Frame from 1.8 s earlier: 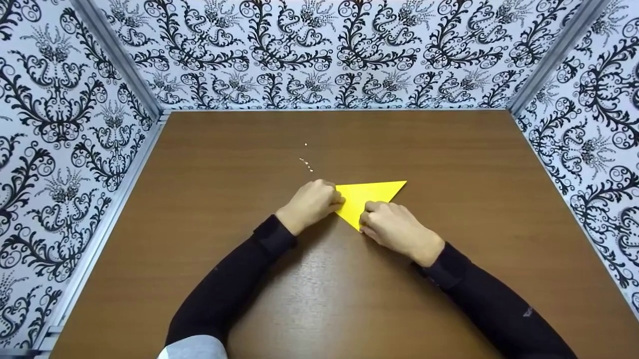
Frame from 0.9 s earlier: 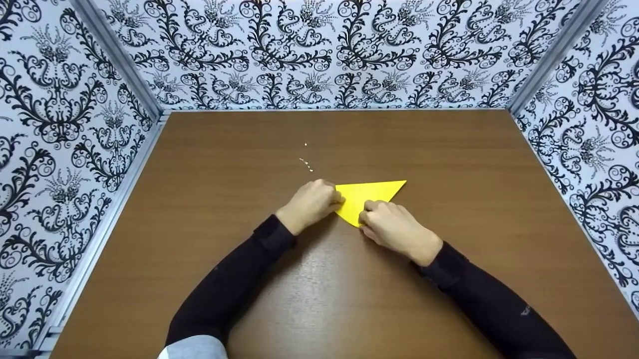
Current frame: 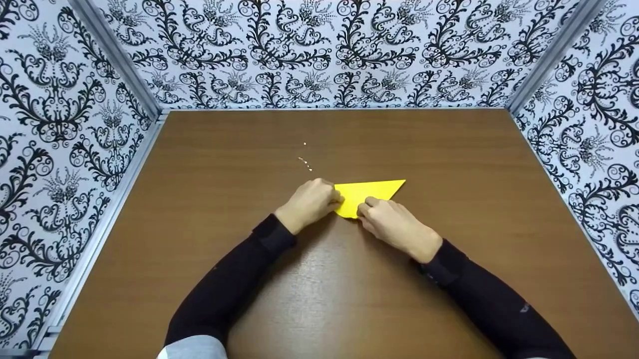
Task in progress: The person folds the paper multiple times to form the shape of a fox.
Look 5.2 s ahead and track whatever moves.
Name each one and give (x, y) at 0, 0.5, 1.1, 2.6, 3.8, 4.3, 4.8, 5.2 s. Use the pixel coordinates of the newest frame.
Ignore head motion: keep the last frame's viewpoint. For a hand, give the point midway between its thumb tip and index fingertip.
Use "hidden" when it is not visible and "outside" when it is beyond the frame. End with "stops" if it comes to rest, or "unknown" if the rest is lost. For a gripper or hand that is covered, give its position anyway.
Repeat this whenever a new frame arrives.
right hand: (364, 222) (362, 220) (361, 220) (357, 192) (355, 188) (354, 186) (354, 188) (358, 190)

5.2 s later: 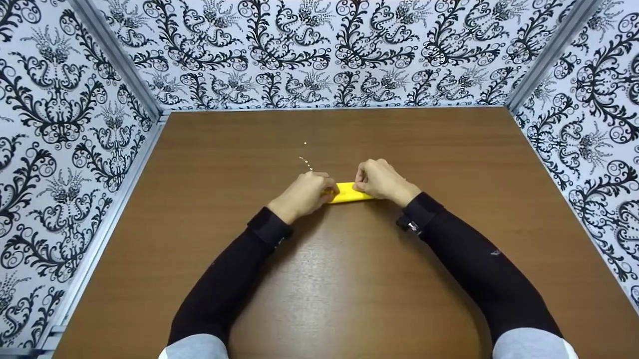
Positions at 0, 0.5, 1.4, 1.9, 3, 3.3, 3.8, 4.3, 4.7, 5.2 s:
left hand: (337, 197) (337, 197) (346, 203) (346, 204) (352, 199) (352, 203) (352, 204) (342, 206) (331, 207) (341, 200)

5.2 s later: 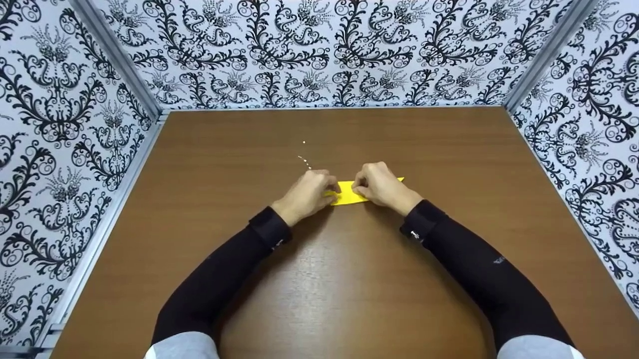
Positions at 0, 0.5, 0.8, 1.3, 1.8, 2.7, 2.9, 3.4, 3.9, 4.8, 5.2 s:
right hand: (357, 193) (357, 193) (357, 189) (357, 195) (355, 204) (362, 202) (366, 202) (379, 201) (388, 201) (384, 180) (375, 192)

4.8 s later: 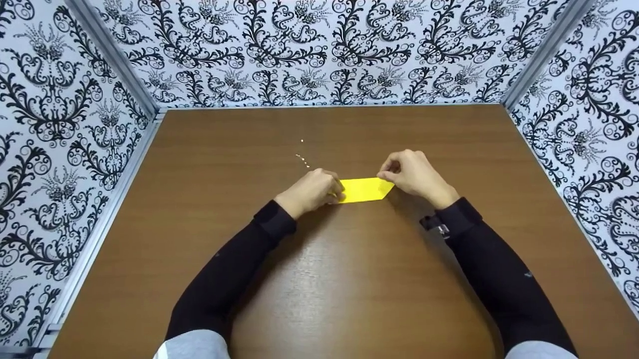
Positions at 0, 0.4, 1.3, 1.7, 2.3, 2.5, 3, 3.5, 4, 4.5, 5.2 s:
yellow origami paper: (354, 190) (354, 190) (355, 190) (355, 191) (354, 191) (354, 190) (354, 191) (355, 190) (354, 182) (351, 177) (347, 164)
left hand: (343, 203) (344, 201) (345, 201) (346, 197) (347, 197) (348, 197) (347, 197) (348, 198) (345, 181) (348, 171) (342, 166)
right hand: (382, 179) (373, 191) (373, 198) (373, 197) (376, 195) (381, 182) (389, 181) (387, 180) (387, 172) (383, 164) (383, 148)

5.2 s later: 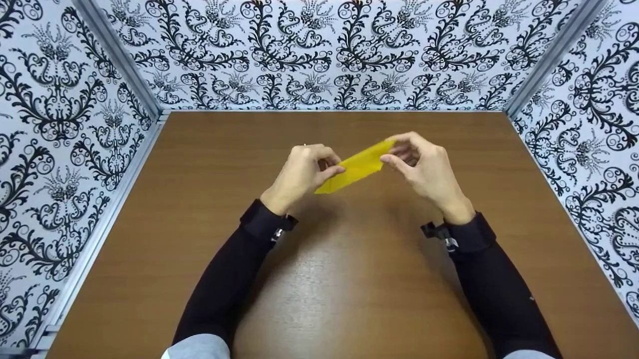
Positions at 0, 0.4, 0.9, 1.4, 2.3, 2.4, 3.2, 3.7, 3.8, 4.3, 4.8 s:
yellow origami paper: (350, 170) (355, 159) (360, 163) (362, 170) (358, 170) (357, 169) (346, 153) (345, 152) (346, 157) (345, 182) (341, 209)
left hand: (345, 171) (347, 163) (353, 172) (356, 178) (352, 177) (350, 175) (341, 159) (340, 159) (340, 162) (347, 177) (347, 201)
right hand: (386, 154) (375, 161) (372, 168) (375, 161) (369, 170) (367, 172) (359, 184) (358, 179) (360, 174) (378, 155) (373, 176)

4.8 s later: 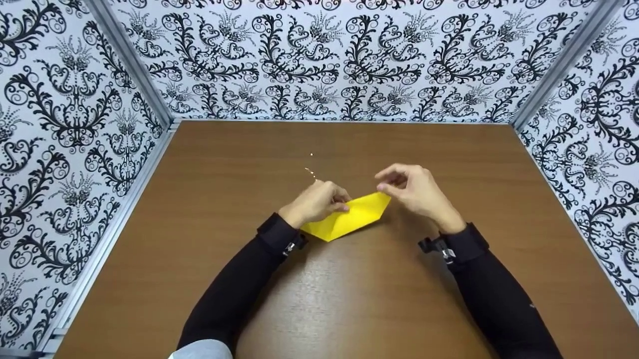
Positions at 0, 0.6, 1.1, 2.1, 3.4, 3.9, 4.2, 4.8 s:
left hand: (353, 210) (353, 213) (348, 209) (343, 231) stops
right hand: (379, 186) (375, 214) (377, 217) (383, 213) (388, 214) (382, 214) (368, 228) (358, 239)

